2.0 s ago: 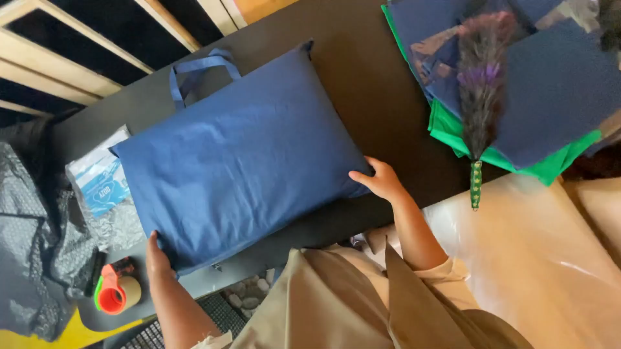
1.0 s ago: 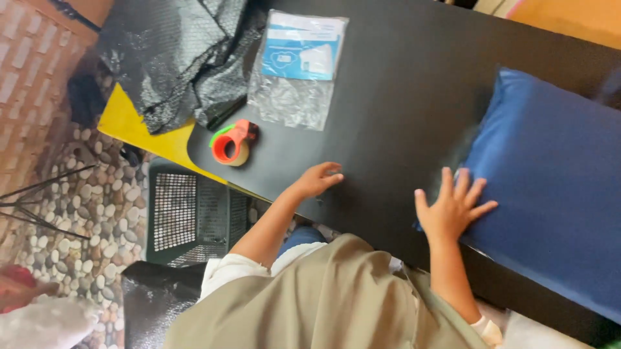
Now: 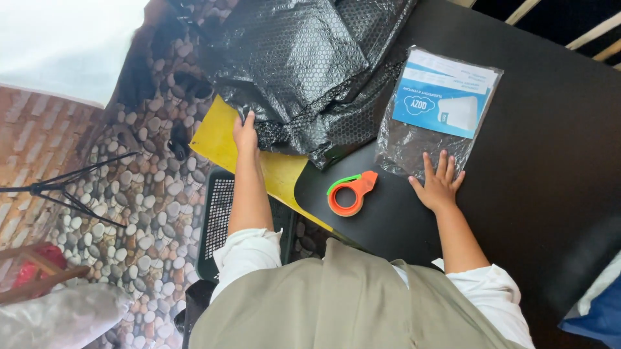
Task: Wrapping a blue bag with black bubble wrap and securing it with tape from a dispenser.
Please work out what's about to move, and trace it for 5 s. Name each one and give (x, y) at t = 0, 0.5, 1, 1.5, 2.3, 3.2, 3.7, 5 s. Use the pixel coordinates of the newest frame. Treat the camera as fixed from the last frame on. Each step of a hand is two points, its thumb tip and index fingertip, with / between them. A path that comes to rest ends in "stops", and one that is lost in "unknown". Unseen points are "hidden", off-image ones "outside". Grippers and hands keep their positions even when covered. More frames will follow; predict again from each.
long black bubble wrap sheet: (291, 63) (378, 89) (499, 173) (513, 173) (513, 187) (516, 193) (511, 197) (515, 199)
bunch of folded black bubble wrap pieces: (344, 121) (344, 121) (344, 121) (344, 121) (344, 121) (336, 55) (334, 47) (326, 53)
left hand: (253, 111)/(242, 114) (424, 212)/(423, 195) (426, 191)/(409, 168) (432, 208)/(424, 189) (498, 259)/(493, 215) (311, 94)/(292, 96) (308, 68)/(283, 83) (285, 93)/(280, 96)
right hand: (411, 177)/(427, 154) (414, 196)/(474, 156) (549, 262)/(550, 253) (537, 294)/(550, 260) (595, 270)/(579, 254) (562, 276)/(546, 264) (553, 276)/(536, 274) (549, 275)/(533, 276)

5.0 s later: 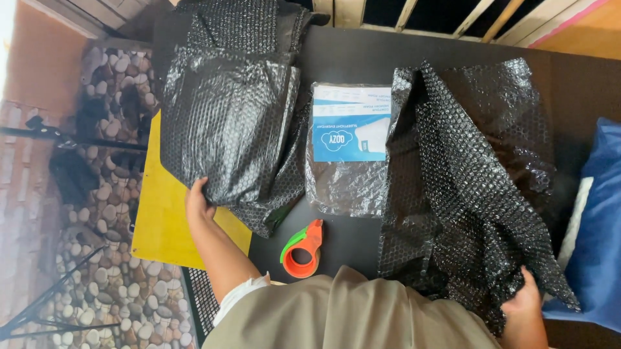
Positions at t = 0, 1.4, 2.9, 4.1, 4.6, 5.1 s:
long black bubble wrap sheet: (468, 189) (468, 189) (473, 208) (467, 206) (476, 211) (474, 218)
bunch of folded black bubble wrap pieces: (233, 121) (243, 126) outside (214, 209) (231, 335) outside
left hand: (206, 177)/(204, 177) (248, 120)/(229, 104) (166, 313)/(157, 283) (209, 178)/(178, 214) (223, 230)/(198, 242) (440, 263)/(437, 233)
right hand: (519, 263)/(507, 265) (517, 263)/(504, 267) (520, 260)/(506, 263) (519, 262)/(508, 260) (490, 254)/(499, 255) (526, 262)/(503, 251)

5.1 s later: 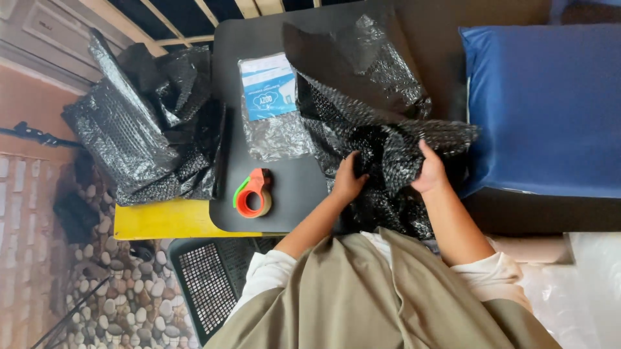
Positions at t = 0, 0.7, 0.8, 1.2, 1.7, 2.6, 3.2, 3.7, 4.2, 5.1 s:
blue fabric bag with handles: (545, 109) (545, 109) (545, 109) (545, 109) (545, 109) outside outside (594, 112) (537, 97) (389, 124)
long black bubble wrap sheet: (374, 121) (276, 117) (267, 116) (275, 122) (284, 126) (319, 127) (319, 127) (319, 127) (319, 127) (359, 113)
right hand: (416, 140)/(403, 141) (452, 163)/(438, 167) (447, 164)/(437, 169) (442, 162)/(498, 156) (415, 171)/(436, 165) outside (523, 116)/(533, 127) unknown

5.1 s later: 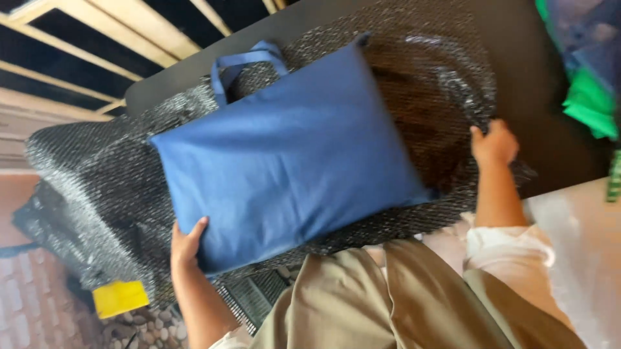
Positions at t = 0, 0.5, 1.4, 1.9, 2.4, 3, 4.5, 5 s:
blue fabric bag with handles: (286, 160) (424, 104) (505, 84) (466, 82) (460, 88) (462, 95) (462, 95) (467, 85)
long black bubble wrap sheet: (272, 145) (247, 150) (285, 155) (295, 161) (287, 155) (298, 155) (271, 166) (203, 178)
left hand: (206, 220)/(185, 217) (313, 183)/(292, 178) (254, 173)/(227, 179) (195, 189)/(189, 197) (179, 180)/(167, 181) (209, 158)/(203, 162) (233, 275)/(215, 281) (385, 154)/(353, 146)
right hand: (474, 126)/(494, 132) outside (390, 210)/(380, 192) (396, 176)/(409, 172) (369, 189)/(379, 186) (362, 186)/(372, 188) unknown

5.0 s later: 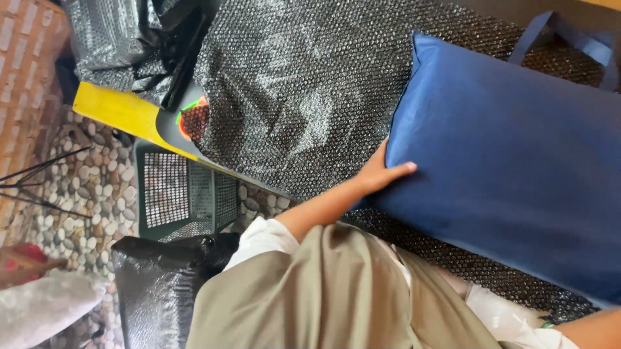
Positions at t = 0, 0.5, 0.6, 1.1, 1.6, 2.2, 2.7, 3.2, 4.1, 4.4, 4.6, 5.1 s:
blue fabric bag with handles: (514, 165) (446, 132) (420, 123) (378, 120) (380, 119) (419, 139) stops
long black bubble wrap sheet: (306, 97) (306, 97) (306, 97) (306, 97) (306, 97) (215, 70) (228, 77) (225, 72) (273, 97) (287, 105) (288, 108) (280, 95)
left hand: (409, 163)/(387, 137) (295, 125)/(291, 93) (264, 113)/(259, 83) (242, 105)/(241, 87) (235, 118)/(241, 110) (204, 112)/(194, 103) (181, 117)/(183, 120) (211, 117)/(213, 122) (255, 177)/(261, 166) (250, 163)/(248, 139) (246, 168)/(249, 154) (261, 158)/(250, 110)

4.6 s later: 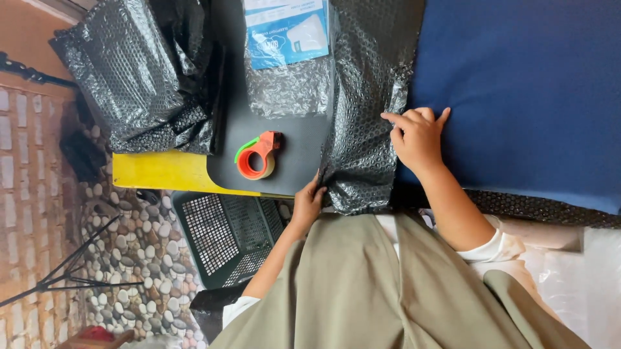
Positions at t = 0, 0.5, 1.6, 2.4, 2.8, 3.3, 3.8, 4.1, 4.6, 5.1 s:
long black bubble wrap sheet: (369, 107) (371, 94) (371, 94) (371, 94) (371, 94) outside outside (528, 116) (480, 107) (480, 106)
left hand: (326, 186)/(322, 170) (354, 169)/(324, 123) (369, 180)/(338, 129) (404, 137)/(398, 91) (446, 142)/(398, 88) (456, 128)/(399, 87) (447, 131)/(393, 91) (439, 131)/(393, 89) (424, 122)/(398, 111) (400, 110)/(383, 101)
right hand: (398, 128)/(384, 117) (413, 187)/(409, 138) (402, 178)/(407, 136) (489, 147)/(513, 126) outside outside outside (512, 211)/(513, 194) (392, 226)/(391, 208) (402, 186)/(416, 158)

